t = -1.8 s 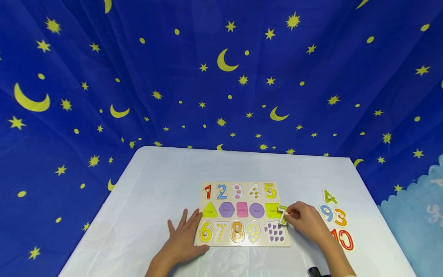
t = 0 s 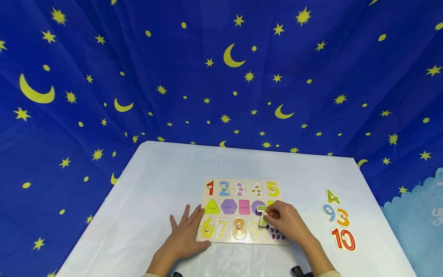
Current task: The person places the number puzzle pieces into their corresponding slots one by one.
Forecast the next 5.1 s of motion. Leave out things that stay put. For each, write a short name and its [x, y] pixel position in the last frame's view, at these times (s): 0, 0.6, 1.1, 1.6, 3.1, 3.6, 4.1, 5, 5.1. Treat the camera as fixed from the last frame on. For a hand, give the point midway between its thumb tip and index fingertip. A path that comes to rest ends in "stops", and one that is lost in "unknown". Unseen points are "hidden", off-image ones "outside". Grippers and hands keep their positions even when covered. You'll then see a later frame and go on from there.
green number 7 puzzle piece: [262, 215] [252, 218] [242, 220] [231, 223] [222, 228] stops
right hand: [263, 216] [253, 219] [243, 221] [232, 224] [222, 228] [238, 218] [257, 215] [275, 212] [278, 211]

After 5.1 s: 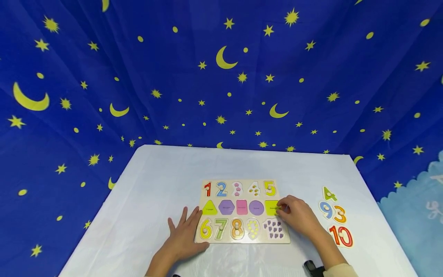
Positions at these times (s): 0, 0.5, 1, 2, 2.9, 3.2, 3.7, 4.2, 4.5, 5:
blue number 9 puzzle piece: [326, 210] [326, 210] [326, 210] [326, 211] [324, 209] [322, 208] [315, 207] [305, 207] [299, 207] [289, 210]
right hand: [275, 210] [294, 204] [319, 199] [322, 204] [323, 209] [321, 208] [314, 207] [304, 205] [298, 206] [288, 210]

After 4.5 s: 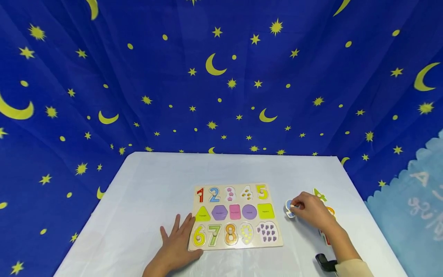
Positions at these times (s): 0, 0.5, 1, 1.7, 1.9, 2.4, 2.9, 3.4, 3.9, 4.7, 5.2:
blue number 9 puzzle piece: [291, 209] [281, 213] [272, 218] [259, 224] [253, 226] [246, 232] stops
right hand: [290, 208] [280, 213] [271, 218] [257, 224] [252, 226] [244, 231] [244, 232] [245, 232] [259, 225] [289, 226] [299, 229]

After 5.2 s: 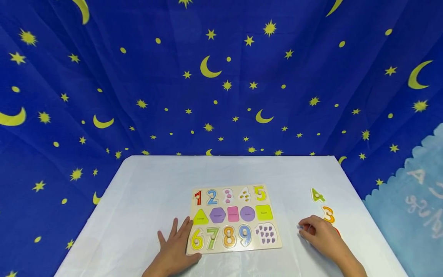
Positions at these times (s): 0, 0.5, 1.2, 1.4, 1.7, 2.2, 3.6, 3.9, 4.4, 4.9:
red number 10 puzzle piece: [337, 232] [337, 232] [337, 232] [337, 232] [327, 236] [327, 235] [325, 232] [316, 228] [303, 227] [293, 229]
right hand: [298, 229] [308, 230] [321, 228] [324, 231] [326, 235] [327, 235] [326, 231] [317, 227] [304, 226] [292, 228]

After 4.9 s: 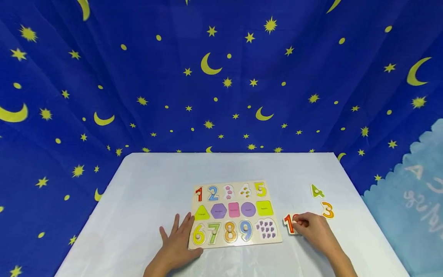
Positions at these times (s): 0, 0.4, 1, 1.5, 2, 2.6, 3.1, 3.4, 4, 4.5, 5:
red number 10 puzzle piece: [293, 224] [286, 224] [280, 222] [273, 226] [266, 228] stops
right hand: [292, 223] [285, 224] [278, 223] [270, 227] [264, 229] [263, 230] [278, 219] [283, 218] [303, 208] [319, 208] [324, 206]

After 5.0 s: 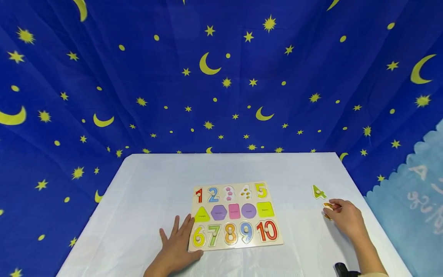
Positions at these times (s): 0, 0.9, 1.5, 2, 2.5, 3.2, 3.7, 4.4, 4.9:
orange number 3 puzzle piece: [329, 210] [329, 211] [320, 209] [313, 208] [305, 205] [294, 202] [285, 200] [271, 200] [261, 201]
right hand: [326, 207] [330, 211] [323, 209] [315, 208] [307, 204] [295, 201] [286, 198] [272, 198] [262, 200]

